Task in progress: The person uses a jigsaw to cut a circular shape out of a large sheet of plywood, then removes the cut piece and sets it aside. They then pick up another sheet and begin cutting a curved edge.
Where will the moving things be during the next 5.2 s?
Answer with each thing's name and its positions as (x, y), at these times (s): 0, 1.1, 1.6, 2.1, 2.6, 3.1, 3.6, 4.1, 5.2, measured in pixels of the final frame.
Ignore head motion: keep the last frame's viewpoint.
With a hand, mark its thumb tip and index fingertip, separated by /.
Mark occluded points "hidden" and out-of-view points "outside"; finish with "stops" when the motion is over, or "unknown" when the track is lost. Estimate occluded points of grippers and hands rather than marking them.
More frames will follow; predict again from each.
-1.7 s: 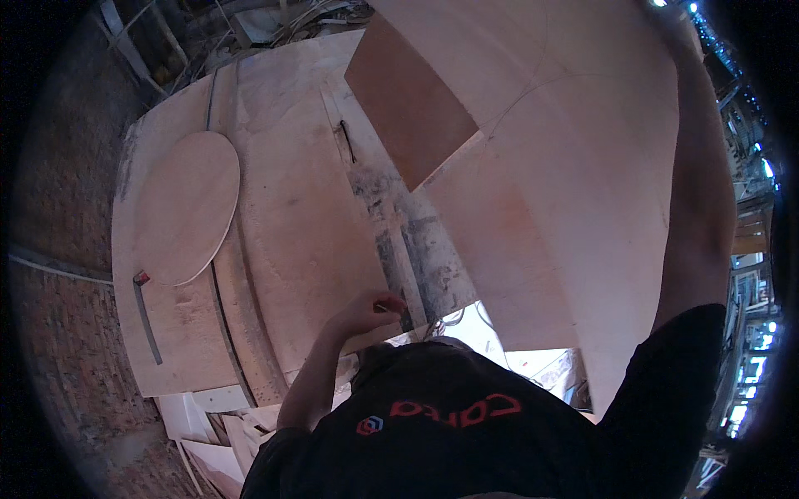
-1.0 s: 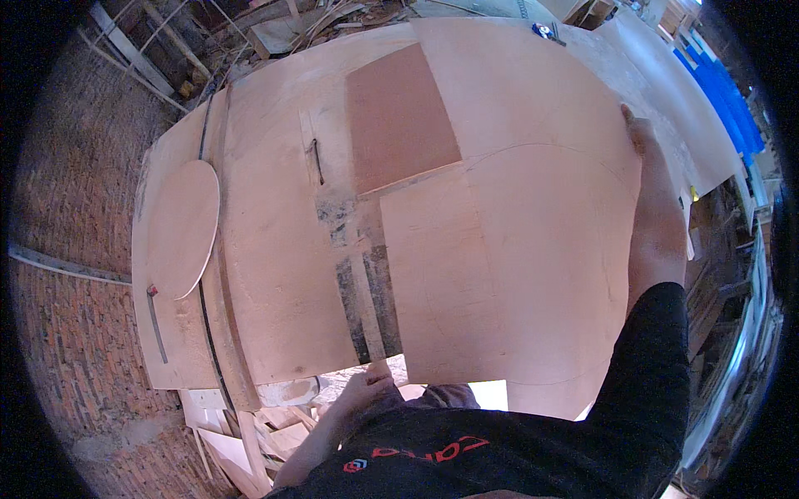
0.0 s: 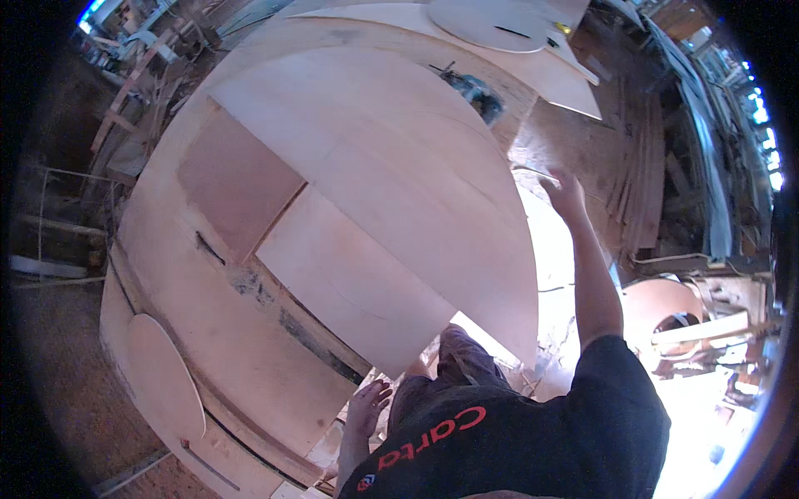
large pieced plywood sheet with a drawn circle: (362, 200) (372, 211) (360, 238) (351, 234) (346, 228) (376, 244) (394, 275) (403, 287) (429, 295)
teal corded jigsaw: (474, 95) (474, 95) (474, 95) (474, 95) (454, 95) (540, 90) (630, 195) (606, 239) (583, 325)
left hand: (376, 386)/(381, 381) (448, 333)/(449, 327) (450, 375)/(452, 371) (432, 413)/(432, 397) (442, 445)/(436, 434) (464, 415)/(468, 404) (473, 412)/(475, 406) (478, 404)/(470, 400) (481, 387)/(484, 394)
right hand: (542, 177)/(549, 168) (506, 368)/(499, 365) (531, 313)/(526, 310) (478, 166)/(480, 163) (460, 90)/(453, 105) (549, 69)/(538, 74) (630, 168)/(629, 175) (600, 215)/(598, 207) (591, 306)/(590, 278)

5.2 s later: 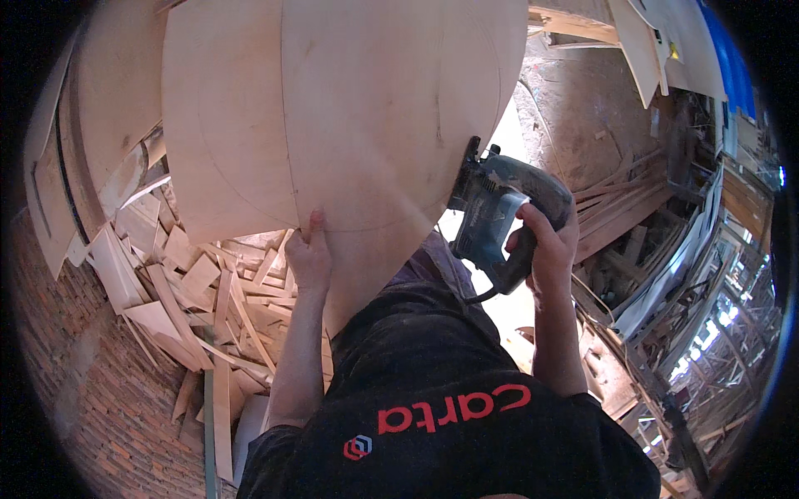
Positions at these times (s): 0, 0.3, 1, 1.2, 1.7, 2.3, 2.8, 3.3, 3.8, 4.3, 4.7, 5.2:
large pieced plywood sheet with a drawn circle: (343, 69) (343, 89) (346, 95) (347, 96) (344, 97) (329, 98) (319, 97) (319, 101) stops
teal corded jigsaw: (506, 215) (507, 202) (508, 194) (508, 192) (508, 186) (511, 172) (512, 166) (512, 164) (513, 165) (513, 161) (514, 157) (516, 151)
left hand: (318, 212)/(319, 229) (318, 222)/(320, 236) (316, 228)/(319, 257) (317, 228)/(320, 254) (314, 232)/(321, 255) (304, 240)/(312, 256) (299, 242)/(308, 268) (297, 246)/(304, 274) (298, 250)/(304, 263) (300, 249)/(306, 263) stops
right hand: (528, 207)/(546, 181) (529, 208)/(551, 180) (531, 207)/(555, 180) (530, 206)/(555, 180) (532, 204)/(558, 182) (528, 212)/(558, 191) (528, 210)/(556, 188) (529, 205)/(557, 186) (530, 206)/(560, 183) (531, 202)/(561, 179) (533, 196)/(563, 174) (535, 189)/(563, 168)

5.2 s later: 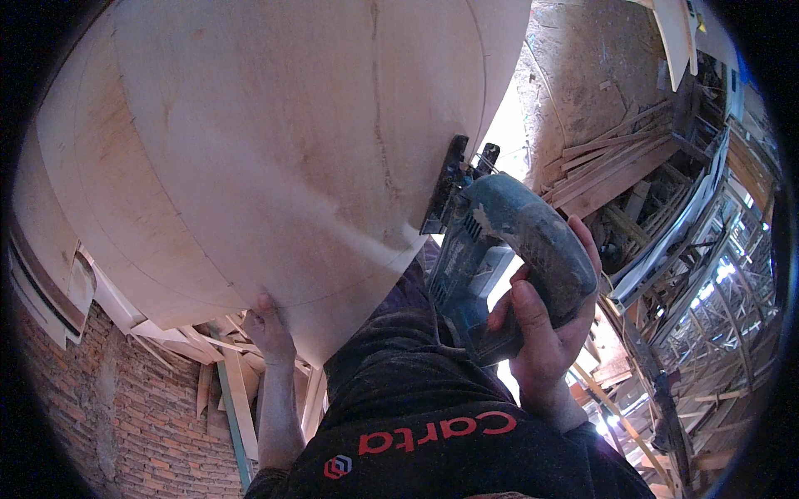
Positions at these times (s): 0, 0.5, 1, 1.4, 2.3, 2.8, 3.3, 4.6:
large pieced plywood sheet with a drawn circle: (255, 115) (255, 111) (255, 109) (254, 105) (254, 103) (255, 100) (254, 94) (258, 88)
teal corded jigsaw: (502, 251) (504, 245) (504, 240) (504, 236) (516, 224) (524, 216) (526, 206) (537, 180)

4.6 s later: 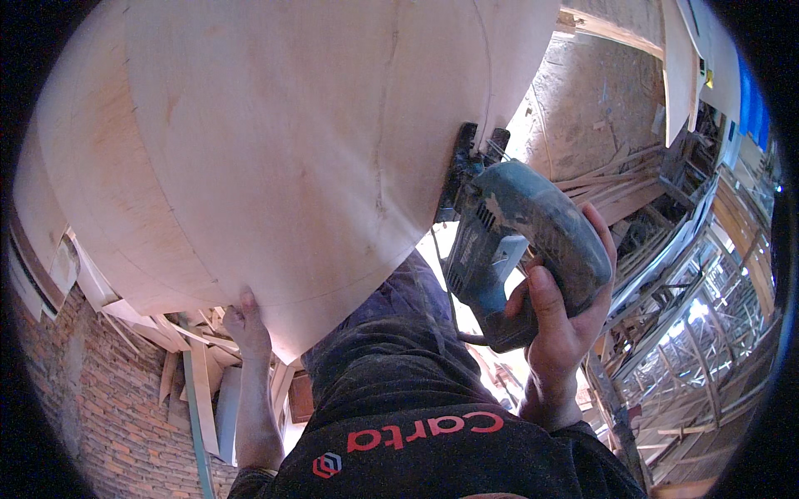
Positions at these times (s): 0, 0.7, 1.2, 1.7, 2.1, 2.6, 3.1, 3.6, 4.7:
large pieced plywood sheet with a drawn circle: (265, 106) (264, 85) (255, 78) (263, 61) (249, 112) (248, 120) (246, 115) stops
teal corded jigsaw: (517, 237) (513, 232) (511, 243) (515, 249) (498, 272) (498, 269) (500, 265) (506, 258) (510, 257)
left hand: (244, 290)/(256, 307) (264, 276)/(241, 269) (363, 293)/(290, 268) (386, 241)/(393, 206) (371, 269)/(389, 238) (377, 276)/(389, 245) (379, 277)/(387, 248) (371, 280)/(385, 248) (377, 281)/(384, 253)
right hand: (544, 267)/(589, 211) (535, 254)/(576, 197) (525, 245)/(563, 177) (539, 252)/(573, 187) (522, 290)/(565, 220) (525, 294)/(566, 229) (526, 291)/(569, 228) (529, 287)/(572, 220) (533, 287)/(579, 214)

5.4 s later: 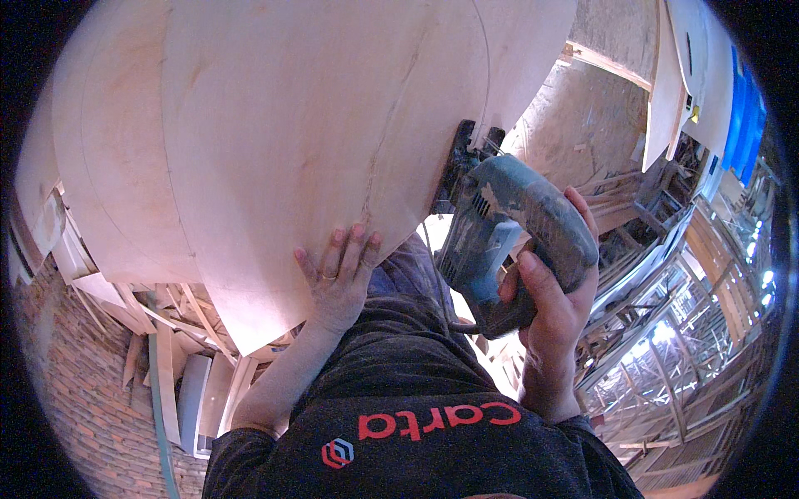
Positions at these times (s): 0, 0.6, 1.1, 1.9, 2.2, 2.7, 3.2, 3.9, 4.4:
large pieced plywood sheet with a drawn circle: (282, 85) (277, 88) (267, 95) (269, 92) (273, 73) (281, 34) (264, 44) (266, 157) (251, 204)
teal corded jigsaw: (509, 231) (511, 227) (512, 222) (518, 213) (519, 212) (513, 211) (516, 221) (494, 264) (494, 266)
left hand: (364, 265)/(375, 237) (353, 264)/(375, 236) (355, 263)/(376, 237) (362, 263)/(375, 236) (362, 252)/(374, 224) (396, 260)/(393, 244) (360, 214)/(362, 198) (350, 266)/(371, 241) (351, 276)/(375, 247)
right hand: (527, 257)/(569, 196) (536, 248)/(571, 190) (537, 243)/(575, 182) (543, 231)/(579, 169) (536, 221)/(570, 160) (536, 197)/(558, 132) (542, 197)/(544, 157) (515, 269)/(544, 210) (517, 276)/(548, 219)

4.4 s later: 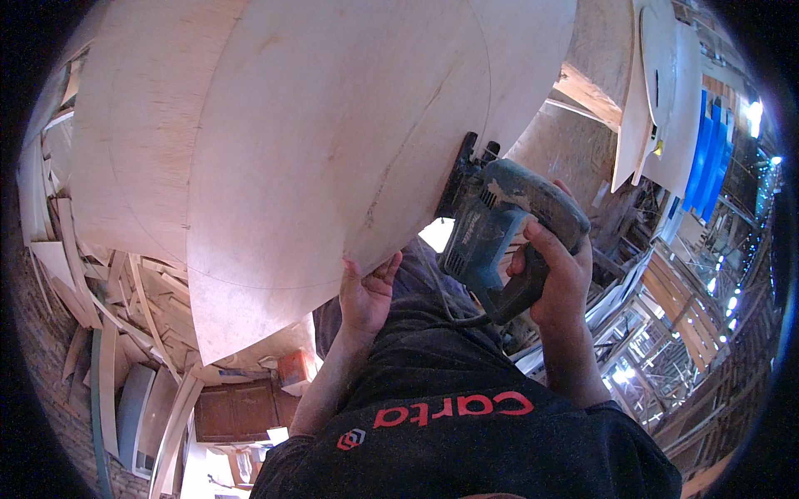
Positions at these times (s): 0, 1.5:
large pieced plywood sheet with a drawn circle: (318, 81) (301, 90)
teal corded jigsaw: (507, 228) (515, 213)
right hand: (535, 226)/(552, 188) (547, 214)/(560, 170)

